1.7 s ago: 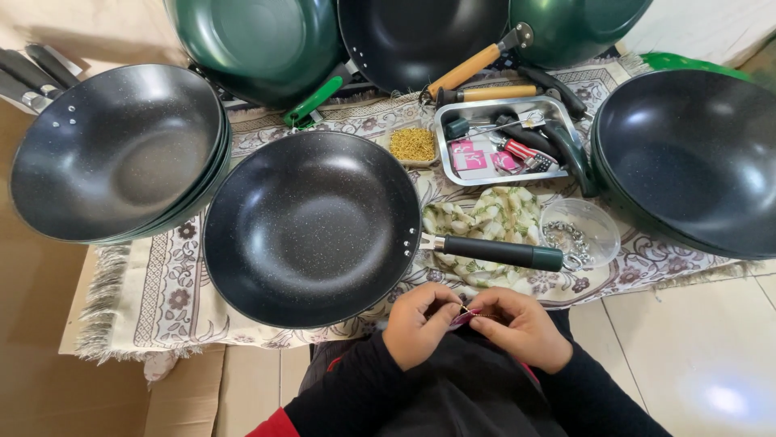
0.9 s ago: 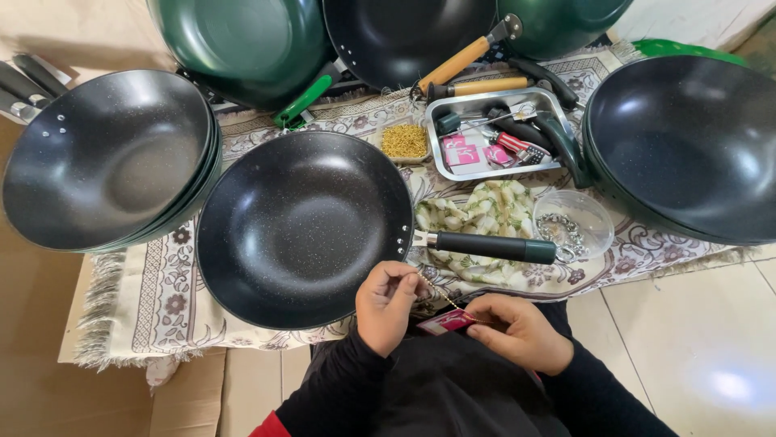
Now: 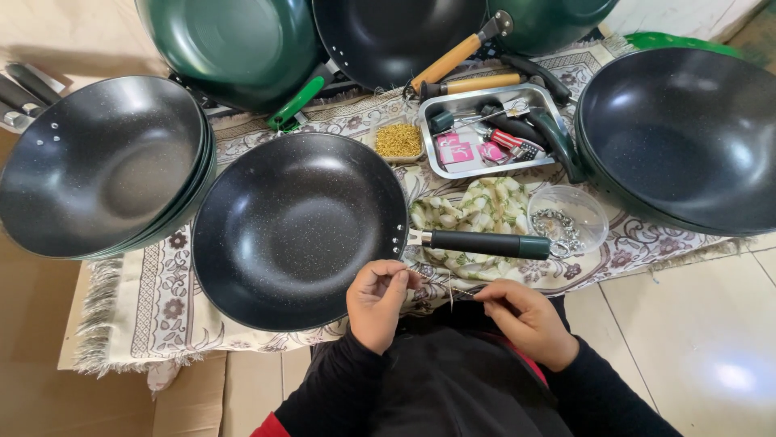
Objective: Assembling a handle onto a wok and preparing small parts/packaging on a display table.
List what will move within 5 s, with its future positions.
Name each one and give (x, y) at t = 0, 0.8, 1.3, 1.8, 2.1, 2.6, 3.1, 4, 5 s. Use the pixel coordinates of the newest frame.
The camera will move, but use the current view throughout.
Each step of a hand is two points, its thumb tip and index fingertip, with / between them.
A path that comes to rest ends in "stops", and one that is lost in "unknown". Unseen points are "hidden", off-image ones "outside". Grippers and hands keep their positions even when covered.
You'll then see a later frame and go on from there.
short gold bead chain: (441, 285) (443, 291) (446, 295) (457, 303) (456, 298) (454, 293) (451, 292) (458, 297) (507, 288)
left hand: (403, 274)/(404, 271) (402, 274)/(402, 271) (426, 288)/(429, 291) (465, 316)/(456, 302) (455, 305)/(449, 296) (453, 303)/(446, 298) (435, 303)/(437, 308) (434, 293)/(448, 291) (506, 293)/(522, 261)
right hand: (488, 304)/(477, 298) (489, 308)/(484, 294) (480, 303)/(474, 298) (475, 306)/(463, 285) (479, 308)/(463, 281) (480, 310)/(461, 278) (475, 294)/(462, 271) (477, 291)/(475, 287) (505, 287)/(506, 280)

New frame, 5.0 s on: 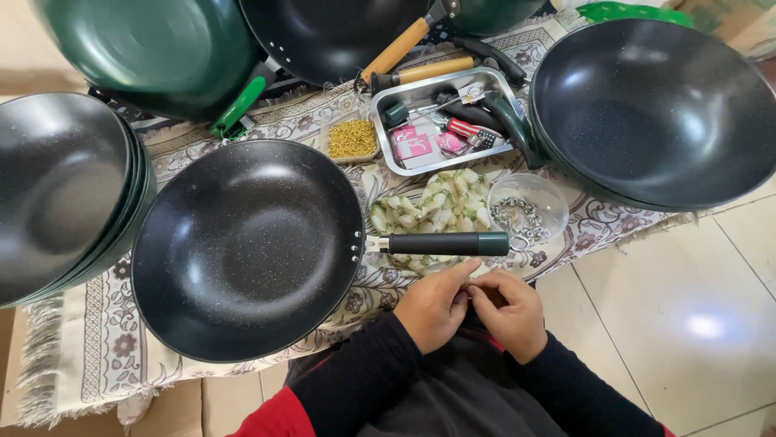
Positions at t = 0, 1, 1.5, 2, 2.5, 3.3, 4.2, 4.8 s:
short gold bead chain: (468, 289) (507, 278) (533, 252) (521, 242) (514, 248) (512, 254) (517, 255) (513, 262)
left hand: (468, 293)/(479, 260) (506, 282)/(503, 284) (514, 259)/(514, 259) (517, 244)/(510, 241) (517, 251)/(509, 243) (511, 259)/(509, 249) (510, 259)/(511, 256) (511, 268)/(508, 261)
right hand: (466, 287)/(466, 280) (515, 276)/(509, 278) (544, 251)/(539, 243) (527, 241)/(519, 229) (520, 245)/(511, 235) (518, 255)/(509, 243) (522, 258)/(514, 247) (516, 269)/(513, 261)

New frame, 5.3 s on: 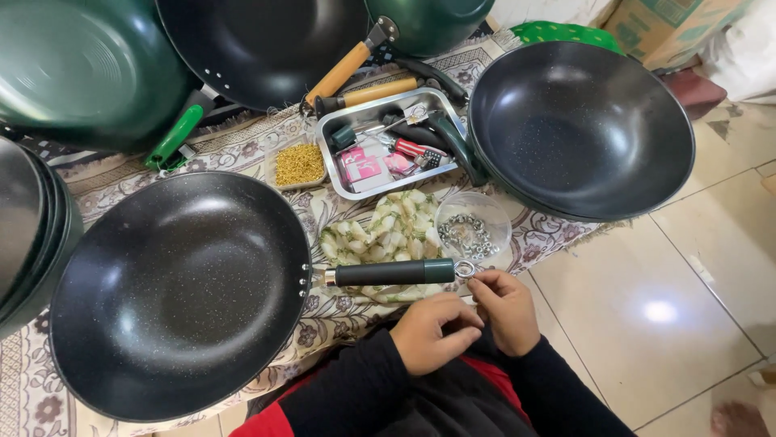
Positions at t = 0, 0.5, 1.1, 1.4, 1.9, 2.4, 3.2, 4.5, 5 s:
pink paper hang tag: hidden (446, 316) (444, 322) (443, 324) (444, 327) (469, 308) (441, 307) (432, 306) (431, 306)
short gold bead chain: (468, 280) (468, 277) (472, 275) (471, 277) (476, 282) (481, 287) (467, 288) (467, 294) (466, 305)
left hand: (477, 331)/(479, 327) (463, 270)/(462, 265) (469, 273)/(464, 273) (469, 277)/(469, 275) (469, 285)/(467, 281) (473, 286)/(470, 281) (464, 308)/(464, 304) (457, 301)/(451, 301) (461, 305)/(459, 308)
right hand: (470, 282)/(470, 281) (473, 277)/(465, 272) (470, 282)/(463, 276) (468, 284)/(462, 277) (466, 286)/(460, 280) (496, 294)/(495, 281) (487, 309)/(474, 303) (486, 299)/(495, 285) (474, 312)/(480, 293)

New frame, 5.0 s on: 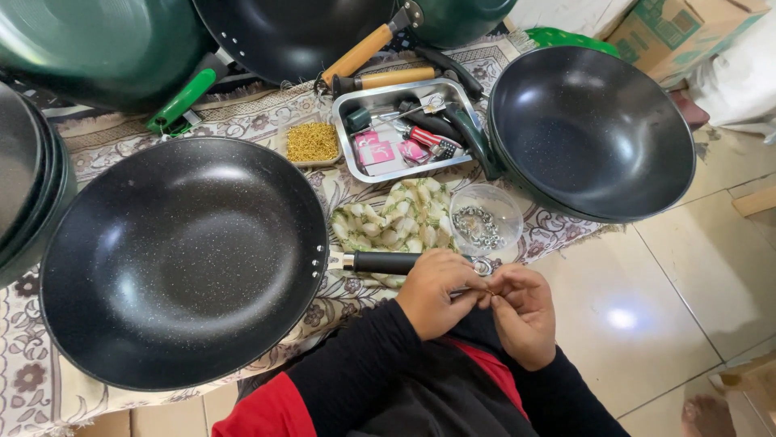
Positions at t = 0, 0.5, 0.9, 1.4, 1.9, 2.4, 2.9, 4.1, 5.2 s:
right hand: (493, 296)/(505, 278) (478, 293)/(478, 280) (491, 287)/(488, 284) (487, 290)/(487, 285) (485, 291)/(495, 290) (484, 292)/(492, 289) (487, 287)/(491, 283) (482, 289)/(483, 287) (478, 289)/(480, 286)

